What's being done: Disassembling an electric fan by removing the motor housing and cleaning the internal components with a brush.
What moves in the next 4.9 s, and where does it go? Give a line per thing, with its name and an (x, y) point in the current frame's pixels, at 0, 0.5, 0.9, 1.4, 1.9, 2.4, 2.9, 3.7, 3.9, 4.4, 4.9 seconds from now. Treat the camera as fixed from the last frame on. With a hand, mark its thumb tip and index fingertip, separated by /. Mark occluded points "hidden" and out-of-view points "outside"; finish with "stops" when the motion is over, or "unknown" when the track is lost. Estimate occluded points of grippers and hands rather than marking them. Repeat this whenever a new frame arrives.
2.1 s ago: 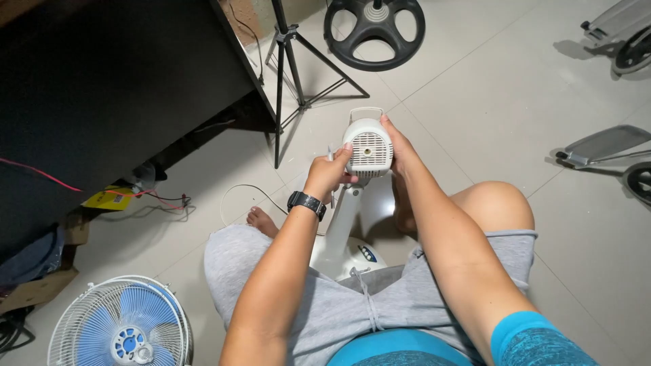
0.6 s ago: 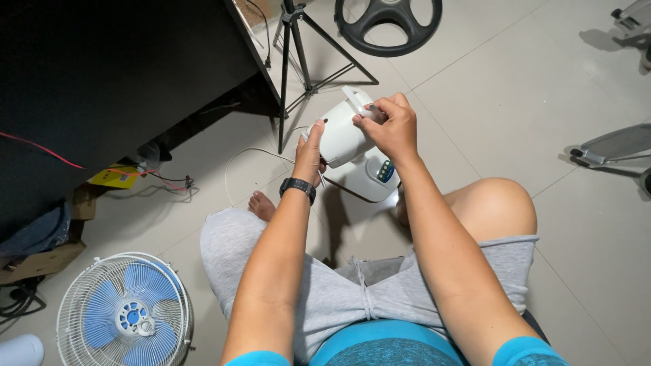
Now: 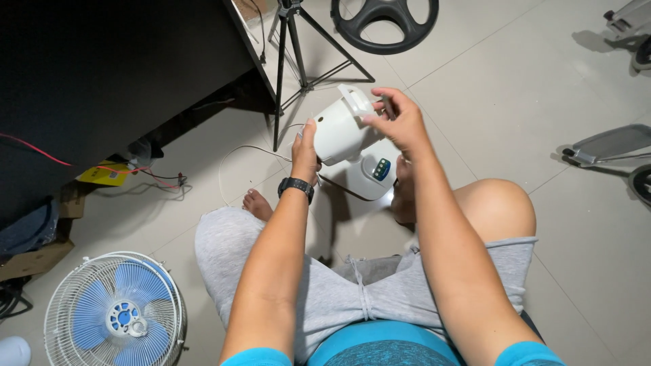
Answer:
white fan body with base and motor: (356, 168) (354, 167) (335, 175) (320, 184) (323, 184) (325, 184) (327, 175) (343, 165) (342, 167) (288, 210) (288, 210)
white vented motor housing cover: (339, 132) (325, 135) (279, 148) (248, 158) (250, 159) (250, 157) (272, 150) (308, 133) (309, 130) (234, 183) (234, 183)
white plastic oscillation knob pin: hidden hidden hidden hidden hidden hidden hidden (266, 130) (262, 120) (174, 98) outside
small dark metal tool: (389, 107) (390, 112) (350, 134) (311, 159) (312, 158) (314, 154) (342, 123) (380, 108) (366, 85) hidden hidden
left hand: (310, 118)/(313, 126) (294, 114)/(299, 117) (257, 124)/(268, 124) (238, 134)/(244, 144) (243, 135)/(247, 145) (242, 134)/(247, 145) (251, 125)/(264, 139) (283, 118)/(281, 129) (278, 116)/(270, 109) (144, 67)/(157, 53) outside
right hand: (360, 119)/(373, 91) (373, 115)/(373, 107) (334, 140)/(333, 132) (300, 169)/(297, 159) (302, 169)/(298, 158) (301, 164)/(299, 154) (325, 124)/(327, 114) (365, 110)/(369, 102) (364, 90)/(350, 91) (263, 85)/(264, 75) outside

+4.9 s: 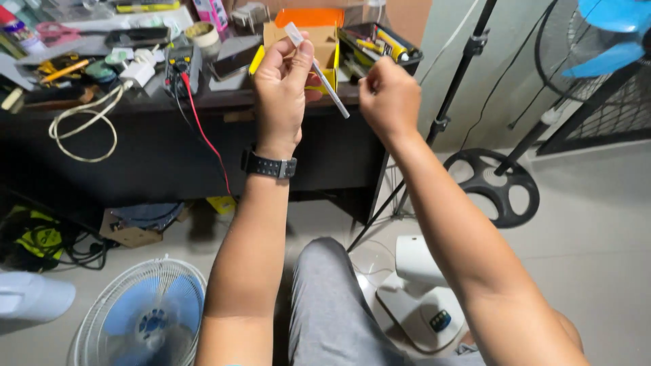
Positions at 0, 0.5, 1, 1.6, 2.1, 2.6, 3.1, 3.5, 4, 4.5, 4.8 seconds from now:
white fan body with base and motor: (419, 300) (419, 300) (419, 300) (431, 281) (430, 294) (404, 251) (389, 232) (386, 212) (340, 216) (267, 251) (235, 272)
white vented motor housing cover: (417, 260) (417, 260) (417, 260) (426, 252) (432, 259) (518, 247) (517, 243) (512, 247) (467, 255) (390, 286) (359, 284)
white plastic oscillation knob pin: (316, 69) (357, 30) hidden hidden hidden hidden hidden hidden hidden hidden hidden
left hand: (305, 49)/(308, 38) (368, 26)/(350, 13) (402, 33)/(395, 19) (416, 212)/(400, 210) (390, 237)/(407, 248) (418, 263)/(424, 239) (402, 240)/(408, 230) (398, 217)/(407, 218) (355, 229)/(366, 222) (293, 269)/(307, 257) (267, 277)/(279, 270)
right hand: (368, 81)/(374, 82) (378, 104)/(375, 98) (434, 172)/(428, 165) (452, 264)/(448, 248) (454, 241)/(465, 252) (577, 244)/(558, 231) (556, 230)/(529, 226) (535, 232)/(507, 229) (488, 241)/(461, 238) (423, 264)/(397, 260) (392, 260)/(369, 259)

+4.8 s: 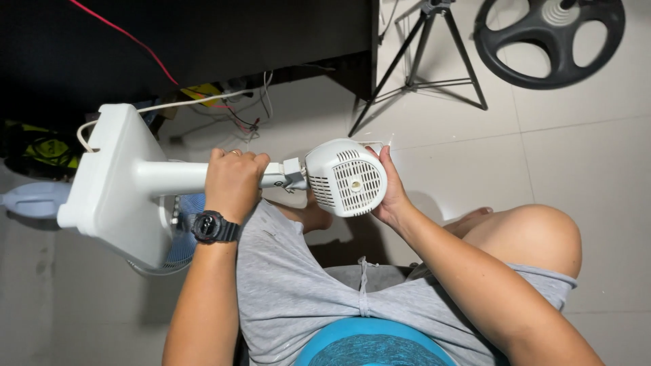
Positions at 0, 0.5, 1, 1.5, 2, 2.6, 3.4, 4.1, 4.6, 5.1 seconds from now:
white fan body with base and motor: (193, 177) (192, 182) (206, 175) (208, 190) (217, 175) (257, 147) (248, 152) (252, 143) (247, 146) (244, 153)
white vented motor housing cover: (346, 178) (346, 174) (349, 169) (339, 165) (357, 137) (382, 137) (383, 128) (389, 103) (464, 68) (484, 81)
left hand: (248, 178)/(259, 169) (251, 180)/(259, 170) (260, 170)/(267, 162) (272, 184)/(282, 162) (290, 170)/(302, 145) (351, 163)/(333, 153) (349, 159)/(331, 151) (343, 172)/(328, 151) (346, 161)/(326, 147) (342, 160)/(321, 153)
right hand: (391, 146)/(367, 148) (384, 142)/(355, 153) (392, 137)/(358, 153) (379, 133)/(360, 141) (381, 175)/(385, 96) (394, 117)/(404, 91) (374, 117)/(409, 73) (404, 92)/(432, 53) (536, 58)/(486, 45) (557, 71)/(495, 56)

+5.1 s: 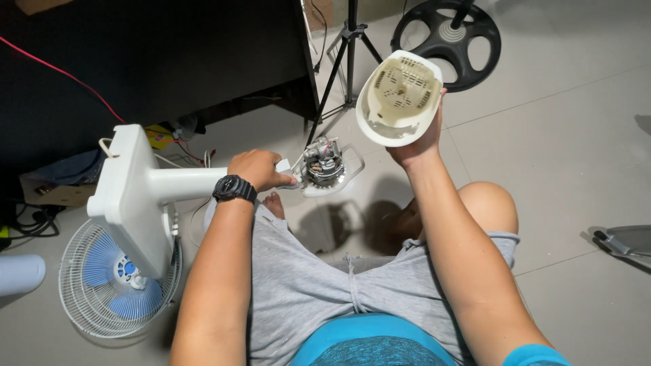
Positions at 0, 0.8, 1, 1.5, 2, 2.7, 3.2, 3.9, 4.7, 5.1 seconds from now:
white fan body with base and motor: (198, 183) (165, 208) (162, 215) (127, 270) (77, 328) (57, 350) (53, 345) outside outside outside
white vented motor housing cover: (400, 99) (342, 97) (312, 110) (246, 144) (175, 145) (139, 163) (130, 156) (123, 181) (100, 202) (115, 236)
left hand: (296, 181)/(276, 176) (264, 192)/(246, 184) (258, 196)/(241, 186) (216, 218)/(200, 211) (168, 249)/(152, 253) (148, 265)/(134, 272) (149, 264)/(132, 270) (120, 276)/(105, 275) (91, 291)/(66, 300) (47, 342)/(21, 355)
right hand: (455, 86)/(411, 78) (403, 78)/(360, 78) (362, 87)/(327, 93) (298, 108)/(272, 122) (244, 113)/(232, 127) (212, 124)/(210, 140) (208, 116)/(199, 134) (196, 130)/(179, 155) (174, 156)/(153, 174) (156, 201)/(153, 224)

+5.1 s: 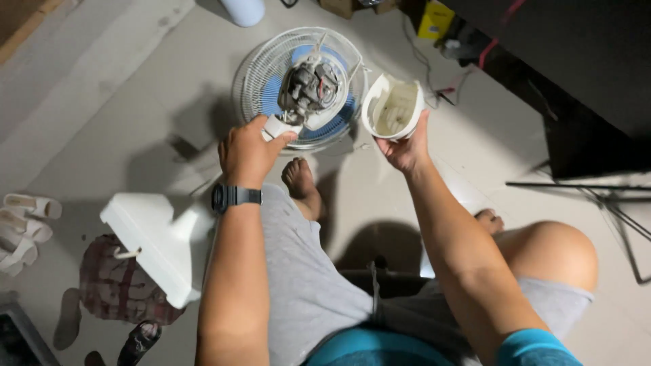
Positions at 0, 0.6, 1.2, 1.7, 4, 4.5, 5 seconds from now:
white fan body with base and motor: (198, 224) (189, 221) (195, 185) (180, 170) hidden hidden hidden
white vented motor housing cover: (393, 107) (339, 93) (343, 93) (329, 119) stops
left hand: (294, 136)/(267, 122) (266, 138)/(248, 138) (275, 110)/(257, 103) (282, 124)/(266, 116) unknown
right hand: (431, 105)/(394, 113) (365, 87)/(345, 106) (371, 89)/(366, 103) outside outside outside unknown

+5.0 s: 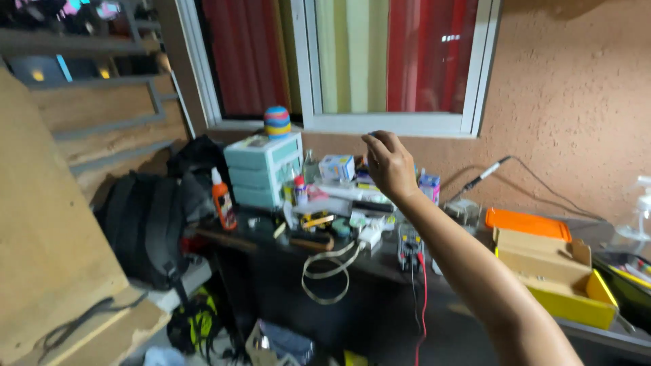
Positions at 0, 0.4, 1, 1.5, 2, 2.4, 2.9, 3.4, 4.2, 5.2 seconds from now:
pink and blue toothbrush: (372, 170) (330, 235) outside outside outside outside outside outside outside outside
left hand: outside/(232, 358) outside outside outside outside outside outside outside outside outside
right hand: (370, 145)/(363, 135) (332, 260)/(320, 236) (311, 364)/(311, 353) outside outside outside outside outside outside outside

